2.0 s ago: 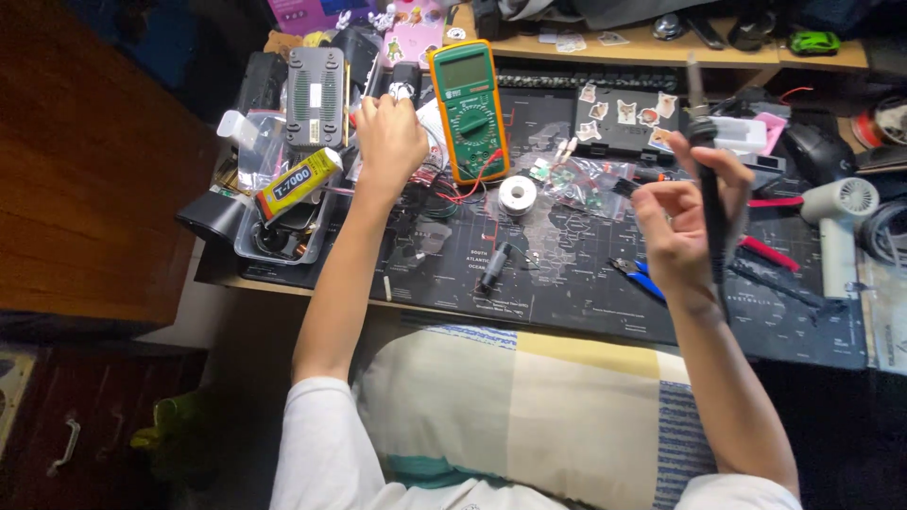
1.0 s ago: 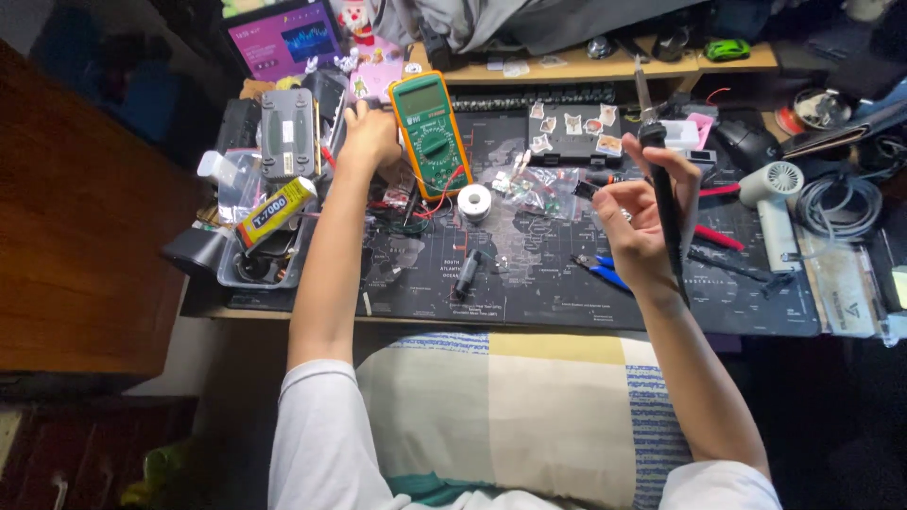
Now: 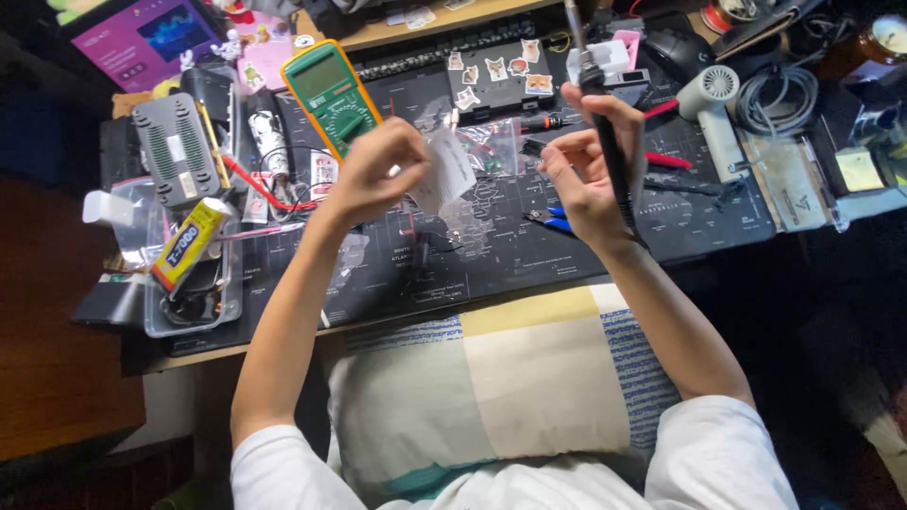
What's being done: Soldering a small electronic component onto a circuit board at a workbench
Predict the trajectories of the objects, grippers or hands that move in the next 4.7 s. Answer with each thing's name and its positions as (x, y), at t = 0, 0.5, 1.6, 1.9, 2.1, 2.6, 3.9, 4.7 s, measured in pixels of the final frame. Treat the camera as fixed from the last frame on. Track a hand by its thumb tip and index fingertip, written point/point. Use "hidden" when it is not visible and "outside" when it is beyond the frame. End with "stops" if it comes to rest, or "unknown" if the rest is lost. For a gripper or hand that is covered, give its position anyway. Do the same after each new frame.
black soldering iron: (601, 120) (519, 164) (500, 155) (539, 154) (535, 146) (541, 180) (549, 191) (547, 196)
white printed card: (445, 170) (480, 193) (476, 196) (481, 189) (480, 185) (479, 185) (484, 191) (484, 191)
small blue circuit board: (533, 147) (490, 197) (476, 194) stops
left hand: (419, 164)/(418, 162) (454, 193)/(450, 189) (457, 203)/(454, 206) (456, 209)/(458, 207) (460, 215)/(460, 210) (454, 201)/(448, 205) (462, 203)/(454, 206) (463, 204)/(455, 209)
right hand: (544, 151)/(584, 109) (500, 193)/(505, 152) (488, 174)/(479, 159) (526, 162)/(525, 158) (521, 157)/(516, 157) (537, 180)/(539, 176) (530, 179)/(537, 192) (526, 187)/(536, 194)

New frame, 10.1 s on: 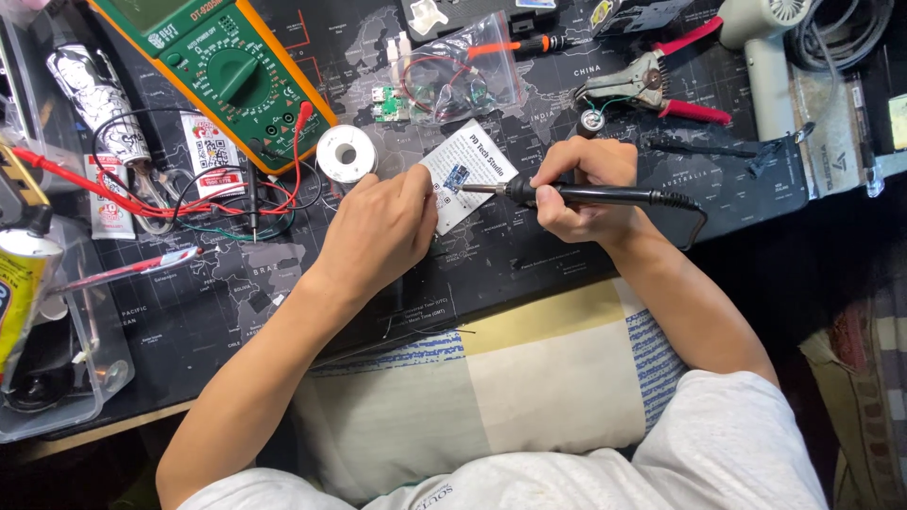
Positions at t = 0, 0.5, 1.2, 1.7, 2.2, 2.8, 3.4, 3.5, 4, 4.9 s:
black soldering iron: (564, 193) (559, 193) (559, 193) (554, 194) (553, 194) (555, 197) (565, 195) (564, 194) (569, 193) (599, 147)
left hand: (429, 196)/(419, 201) (431, 191)/(423, 197) (427, 194)/(419, 194) (434, 191)/(427, 194) (436, 191)/(428, 196) (440, 191)/(431, 198) (425, 194)/(414, 192) (422, 195)/(409, 190) (396, 218)/(391, 202) (439, 172)/(446, 170)
right hand: (530, 179)/(539, 190) (523, 182)/(533, 188) (521, 181)/(532, 190) (521, 180)/(532, 191) (519, 183)/(530, 193) (519, 184)/(529, 194) (526, 182)/(536, 189) (526, 183)/(536, 190) (531, 180)/(541, 187) (596, 134)/(594, 130)

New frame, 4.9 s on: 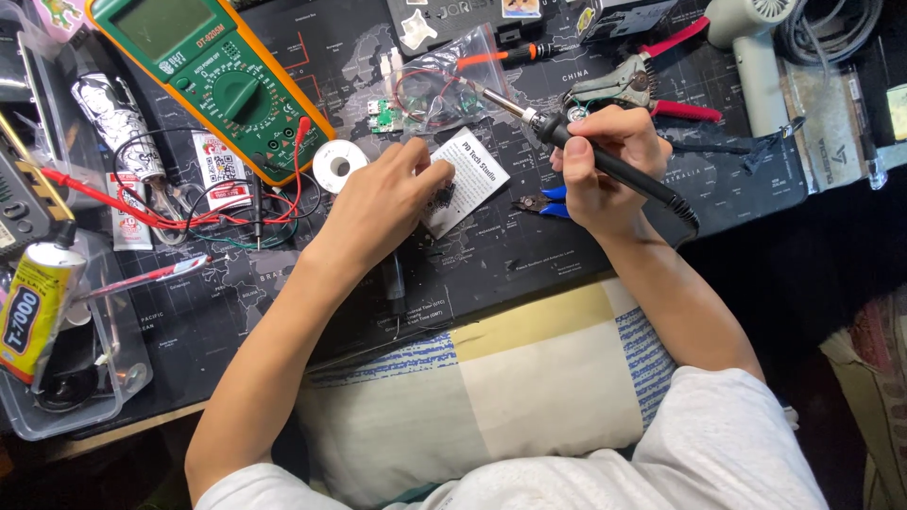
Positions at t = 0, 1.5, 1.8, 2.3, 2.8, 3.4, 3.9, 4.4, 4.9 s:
small blue circuit board: (442, 190) (436, 181) (452, 175) (405, 126) (405, 126) (405, 126) (405, 126) (405, 126) (397, 139)
left hand: (433, 177)/(439, 175) (433, 173)/(425, 176) (444, 164)/(437, 164) (421, 259)/(423, 248) (404, 227)/(403, 229) (411, 214)/(401, 198) (379, 167)/(384, 147) (365, 145)/(368, 147) (380, 154)/(368, 149)

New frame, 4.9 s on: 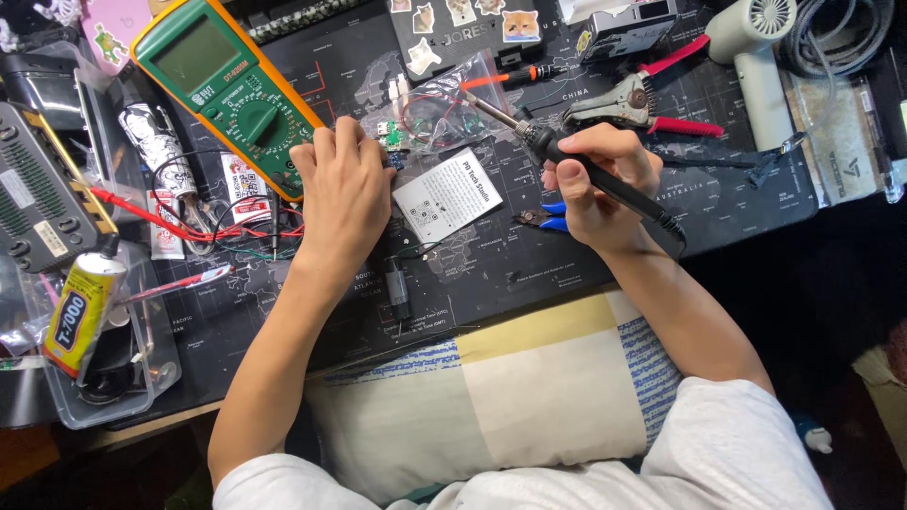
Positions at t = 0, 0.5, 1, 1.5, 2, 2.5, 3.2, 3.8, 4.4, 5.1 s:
black soldering iron: (571, 162) (568, 157) (567, 157) (564, 159) (563, 158) (605, 223) (557, 165) (546, 153) (551, 153) (547, 196)
small blue circuit board: (394, 160) (442, 210) (444, 201) stops
left hand: (386, 171)/(373, 167) (444, 201)/(446, 200) (414, 178)/(426, 166) (426, 264)/(415, 242) (436, 240)/(407, 207) (431, 235)/(408, 220) (424, 214)/(414, 211) (377, 187)/(385, 179) (422, 230)/(414, 243) (429, 218)/(421, 223)
right hand: (570, 160)/(567, 150) (571, 159)/(568, 148) (569, 158)/(568, 147) (565, 163)/(566, 153) (569, 169)/(585, 156) (623, 220)/(585, 222) (558, 173)/(572, 156) (547, 153)/(559, 140) (549, 151)/(558, 140) (538, 191)/(542, 191)

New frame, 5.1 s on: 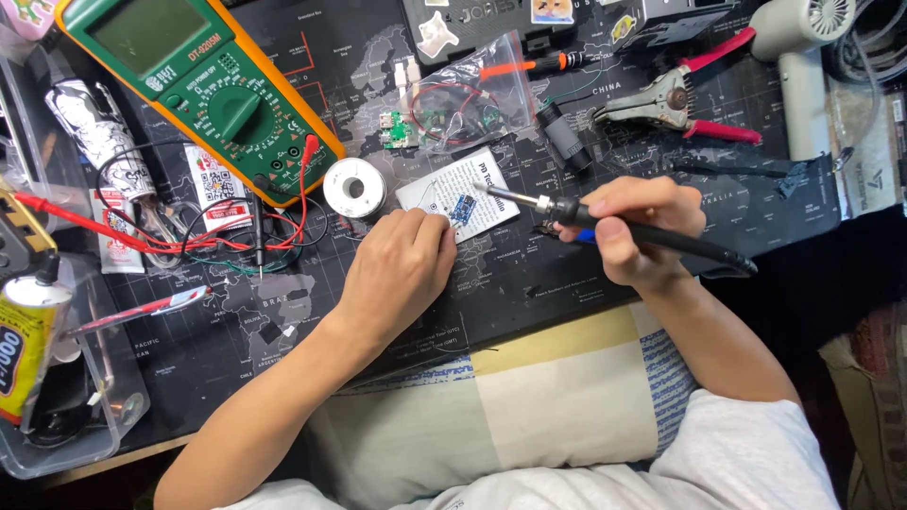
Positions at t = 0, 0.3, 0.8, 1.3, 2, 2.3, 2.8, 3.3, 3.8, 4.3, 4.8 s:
black soldering iron: (602, 221) (567, 223) (508, 240) (520, 242) (510, 242) (580, 203) (612, 210) (596, 240) (591, 239) stops
left hand: (448, 227)/(439, 233) (450, 236)/(443, 238) (456, 254)/(450, 250) (459, 255)/(453, 254) (459, 254)/(452, 254) (442, 233)/(434, 238) (446, 226)/(439, 235) stops
right hand: (596, 216)/(593, 213) (540, 253)/(533, 242) (478, 251)/(489, 268) (493, 250)/(505, 270) (490, 252)/(497, 270) (573, 247)/(549, 232) (597, 211)/(592, 207) (565, 226)/(577, 231) (558, 228)/(568, 233) (545, 226)/(556, 235) (546, 227)/(555, 235)

